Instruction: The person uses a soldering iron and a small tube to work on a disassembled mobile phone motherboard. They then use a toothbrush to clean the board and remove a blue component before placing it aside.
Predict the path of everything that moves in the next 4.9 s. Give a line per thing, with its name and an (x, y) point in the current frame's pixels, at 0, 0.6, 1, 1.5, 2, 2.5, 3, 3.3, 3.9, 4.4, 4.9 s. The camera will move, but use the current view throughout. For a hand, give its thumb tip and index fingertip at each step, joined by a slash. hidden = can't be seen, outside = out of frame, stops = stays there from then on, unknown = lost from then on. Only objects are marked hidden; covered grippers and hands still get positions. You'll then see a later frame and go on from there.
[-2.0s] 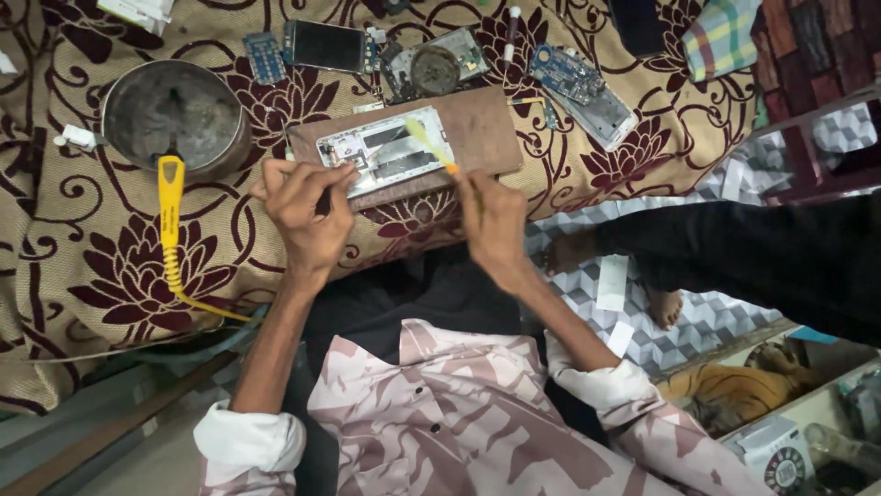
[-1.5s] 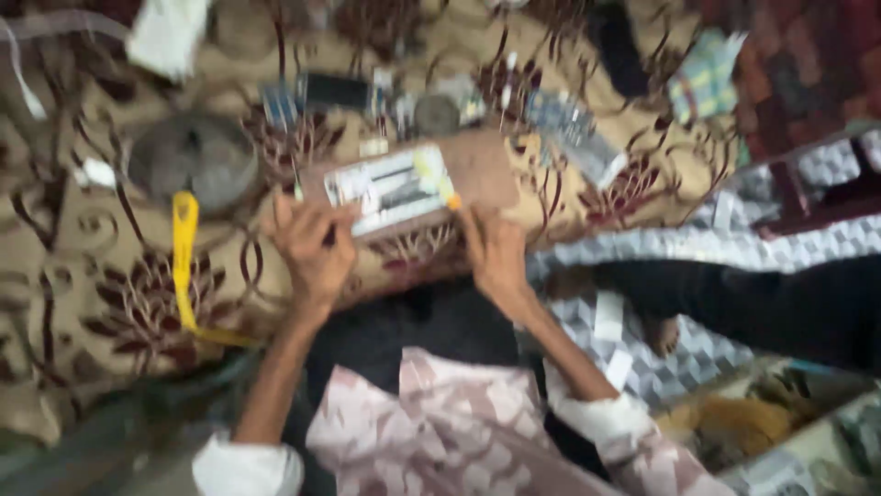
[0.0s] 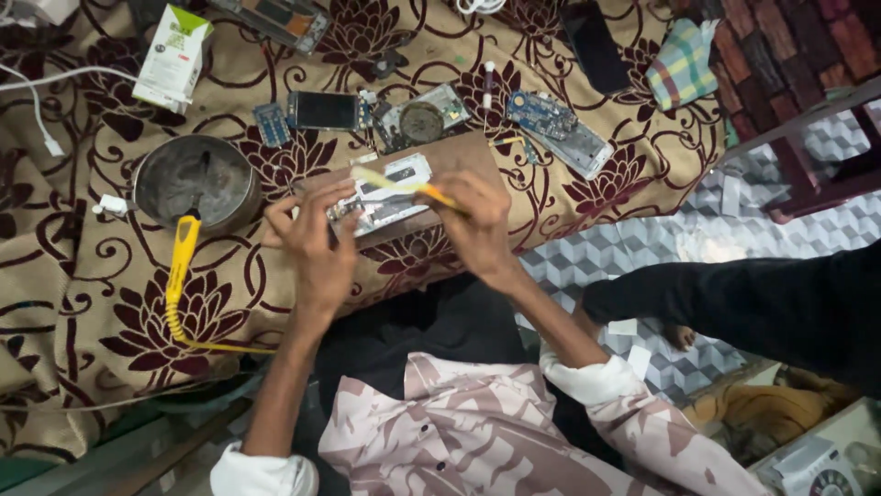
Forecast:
yellow-orange toothbrush: (420, 189) (470, 261) (422, 277) (430, 259) (418, 233) (453, 200) (445, 216) (436, 238) (448, 240) (481, 194) (478, 193)
blue L-shaped circuit board: hidden (356, 217) (373, 217) (367, 227) (375, 236) (370, 195) (390, 196) (387, 220) (399, 243) (370, 172) (321, 143)
left hand: (366, 216)/(357, 202) (365, 216)/(361, 202) (370, 239)/(371, 220) (366, 239)/(370, 228) (357, 235)/(353, 225) (361, 200)/(359, 188) (358, 233)/(368, 209) (355, 248)/(363, 227) (360, 276)/(380, 268) (358, 215)/(364, 191) (324, 137)/(321, 129)
right hand: (432, 197)/(423, 187) (455, 254)/(454, 254) (430, 273)/(439, 301) (442, 255)/(459, 292) (407, 258)/(417, 227) (461, 206)/(462, 214) (453, 224)/(451, 246) (448, 234)/(449, 263) (457, 234)/(456, 255) (492, 198)/(483, 208) (486, 207)/(486, 205)

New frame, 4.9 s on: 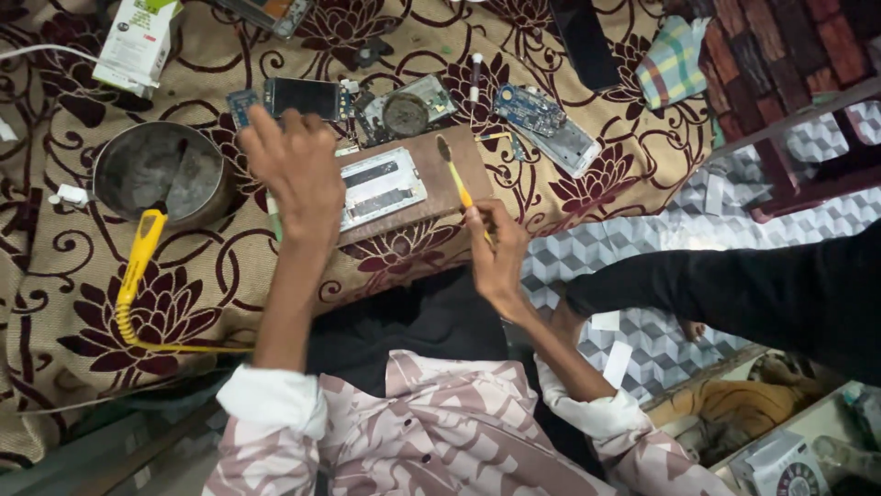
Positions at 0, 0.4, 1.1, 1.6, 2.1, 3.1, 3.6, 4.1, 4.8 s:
yellow-orange toothbrush: (464, 194) (462, 141) (420, 68) stops
blue L-shaped circuit board: (299, 142) (266, 119) stops
yellow soldering iron: (151, 225) (151, 225) (151, 225) (133, 247) (70, 274) (204, 285) (432, 239) (365, 182) (505, 179)
blue phone motherboard: (529, 110) (529, 110) (529, 110) (522, 109) (524, 95) (367, 198) stops
left hand: (303, 136)/(299, 127) (323, 163)/(301, 116) (171, 304)/(82, 320) (140, 296)/(138, 318) (99, 333)/(105, 345) (248, 346)/(236, 333) (448, 306)/(412, 287) (367, 247)/(345, 226) (448, 275)/(411, 226)
right hand: (472, 210)/(473, 208) (469, 166)/(480, 159) (512, 111)/(547, 76) (522, 134)/(548, 88) (542, 77)/(548, 66) (369, 143)/(374, 126) (407, 211)/(430, 194) (459, 335)/(483, 308) (497, 194)/(517, 193)

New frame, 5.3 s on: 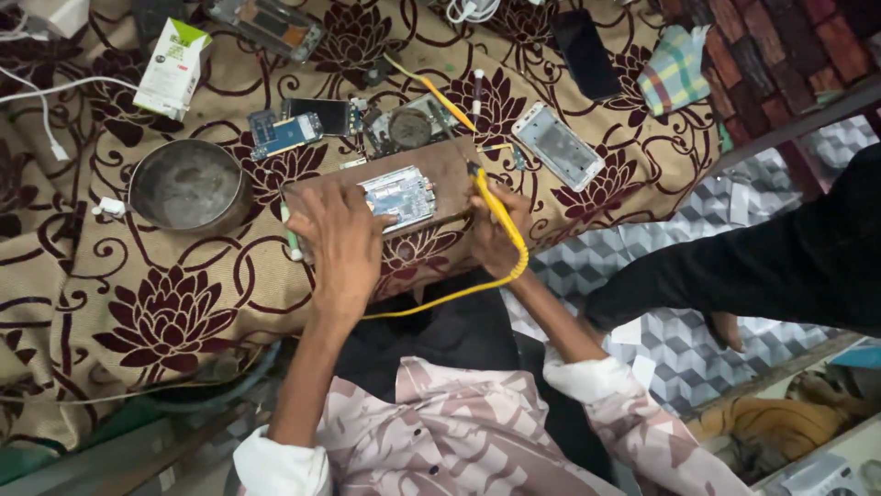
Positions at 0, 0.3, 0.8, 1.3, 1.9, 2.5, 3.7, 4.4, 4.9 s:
yellow soldering iron: (480, 180) (484, 175) (501, 156) (534, 152) (513, 173) (501, 186) (497, 208) (458, 198) (448, 191)
blue phone motherboard: (396, 196) (384, 207) stops
purple screwdriver with white cap: (478, 92) (478, 92) (478, 92) (407, 105) (291, 125) (313, 211) (305, 221) stops
left hand: (377, 221)/(355, 198) (370, 211)/(351, 201) (364, 179)/(357, 148) (493, 84)/(484, 62) (305, 127)/(307, 112) (317, 210)/(317, 190) (314, 222)/(308, 206) stops
right hand: (477, 203)/(493, 191) (484, 196)/(496, 181) (503, 178)/(509, 164) (525, 177)/(539, 161) (531, 189)/(530, 173) (532, 184)/(514, 180) (525, 196)/(512, 198) (477, 183)/(476, 191) (454, 165)/(463, 192)

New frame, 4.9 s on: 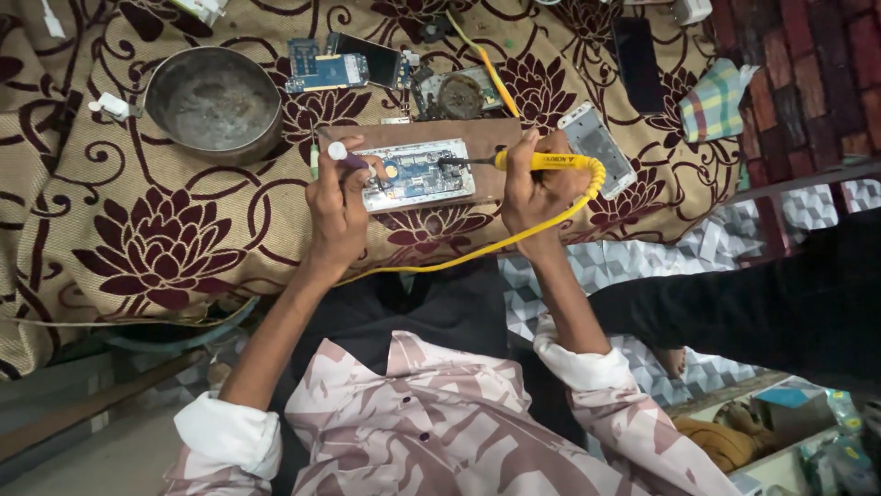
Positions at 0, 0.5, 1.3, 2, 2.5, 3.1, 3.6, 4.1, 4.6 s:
yellow soldering iron: (509, 161) (506, 154) (508, 162) (510, 175) (559, 120) (532, 118) (534, 120) stops
left hand: (360, 164)/(357, 141) (361, 168)/(361, 155) stops
right hand: (524, 135)/(524, 165) (509, 149)/(507, 145) (518, 160)/(516, 156) (523, 165)/(526, 176) (589, 121)/(574, 126) (552, 118)/(543, 119) (552, 119)/(537, 128) (559, 125)/(547, 132) (560, 124)/(547, 129)

